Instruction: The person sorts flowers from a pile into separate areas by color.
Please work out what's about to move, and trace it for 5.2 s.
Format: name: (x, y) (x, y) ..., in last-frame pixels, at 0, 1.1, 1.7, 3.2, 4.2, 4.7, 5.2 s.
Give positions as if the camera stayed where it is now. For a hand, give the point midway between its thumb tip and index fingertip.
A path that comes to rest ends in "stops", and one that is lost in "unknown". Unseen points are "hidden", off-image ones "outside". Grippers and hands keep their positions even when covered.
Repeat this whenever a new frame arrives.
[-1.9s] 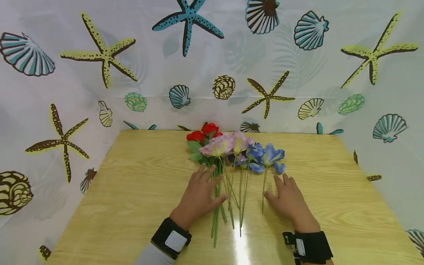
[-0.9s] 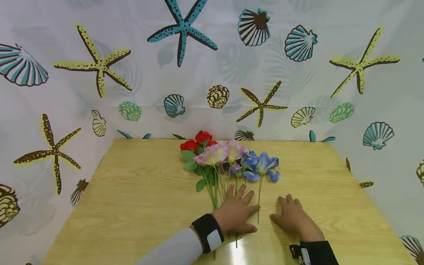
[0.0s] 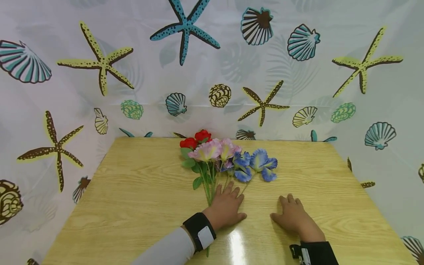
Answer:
pink artificial flower: (226, 152) (204, 151) (183, 148) (132, 147) (137, 147) (138, 145) (148, 139)
blue artificial iris: (242, 163) (219, 159) (199, 156) (148, 152) (153, 152) stops
blue artificial iris: (262, 164) (238, 158) (217, 154) (166, 149) stops
red artificial rose: (189, 149) (170, 151) (148, 152) (101, 149) stops
pink artificial flower: (207, 153) (185, 153) (163, 153) (107, 154) (111, 155) stops
bunch of mixed artificial flowers: (217, 166) (196, 166) (175, 164) (126, 164) stops
left hand: (245, 201) (225, 198) (208, 194) (162, 188) (137, 185) (135, 182) (138, 177)

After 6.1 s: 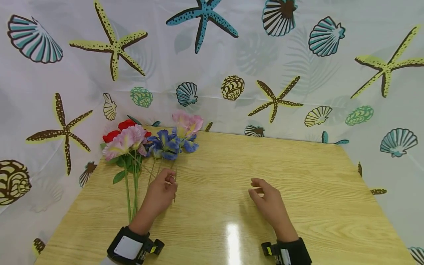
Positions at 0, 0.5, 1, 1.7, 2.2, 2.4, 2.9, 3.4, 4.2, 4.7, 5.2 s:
pink artificial flower: (185, 129) (215, 135) (241, 150) (240, 152) (244, 153) (253, 153) (280, 152) (321, 159) (346, 170) (344, 174) (344, 174)
pink artificial flower: (125, 144) (125, 144) (125, 144) (125, 144) (125, 144) (125, 144) (125, 144) (125, 144) (125, 144) (100, 169) (99, 181)
left hand: (180, 177) (205, 185) (221, 199) (227, 204) (225, 198) (221, 198) (204, 190) (182, 183) (164, 175) (158, 179) (159, 179)
right hand: (249, 182) (230, 173) (227, 176) (229, 177) (235, 177) (244, 176) (277, 173) (317, 179) (346, 189) stops

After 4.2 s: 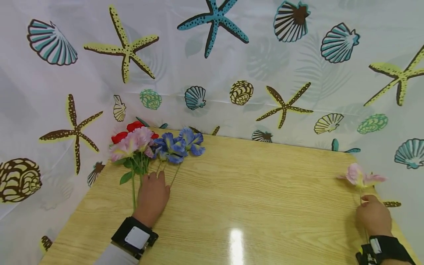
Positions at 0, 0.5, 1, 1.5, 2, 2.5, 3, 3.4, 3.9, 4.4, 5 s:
blue artificial iris: (172, 144) (172, 144) (172, 144) (177, 143) (191, 141) (198, 135) (220, 140) (232, 150) (237, 156) (239, 155) (252, 156)
pink artificial flower: (129, 146) (108, 170) (105, 181) stops
left hand: (170, 178) (164, 182) (165, 182) (166, 180) (182, 176) (199, 177) (217, 184) (227, 194) (231, 201) (233, 204) (221, 189)
right hand: (358, 199) (355, 200) (354, 198) (355, 198) (332, 182) (298, 169) (260, 168) (232, 176) (232, 182) (235, 182) (247, 182)

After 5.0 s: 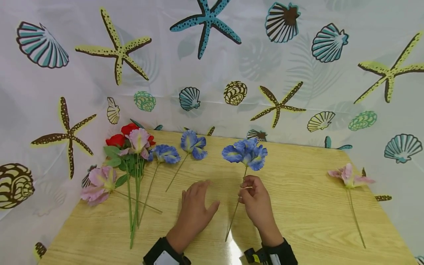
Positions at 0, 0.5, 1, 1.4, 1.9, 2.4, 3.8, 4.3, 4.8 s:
blue artificial iris: (246, 156) (263, 156) (291, 159) (308, 162) (309, 166) stops
red artificial rose: (117, 147) (117, 147) (117, 147) (117, 147) (117, 147) (117, 147) (135, 123) (149, 119) (181, 121)
left hand: (217, 189) (207, 187) (185, 181) (161, 175) (136, 186) (134, 195) (136, 172) (163, 174) (188, 178)
right hand: (241, 181) (264, 178) (293, 179) (310, 182) (313, 185) (312, 181) (302, 181) (298, 179) (282, 171)

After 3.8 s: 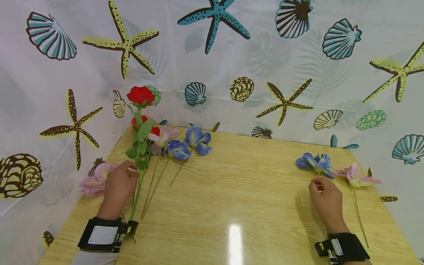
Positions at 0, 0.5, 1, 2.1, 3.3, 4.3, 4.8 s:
red artificial rose: (141, 118) (156, 114) (187, 116) (224, 123) (259, 135) (274, 139) (281, 155)
left hand: (141, 167) (168, 170) (193, 174) (223, 178) (239, 192) (214, 180) (192, 176)
right hand: (307, 179) (303, 178) (287, 170) (250, 164) (244, 164) (271, 166) (282, 178)

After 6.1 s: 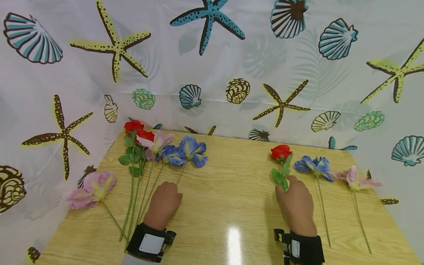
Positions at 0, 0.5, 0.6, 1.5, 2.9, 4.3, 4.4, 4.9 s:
blue artificial iris: (191, 152) (191, 151) (192, 152) (217, 143) (240, 148) (323, 149) (325, 152) (327, 164)
left hand: (182, 193) (179, 187) (179, 187) (203, 182) (234, 200) (212, 187) (210, 187) (193, 182)
right hand: (280, 179) (277, 176) (276, 175) (250, 172) (238, 176) (318, 174) (321, 177) (324, 187)

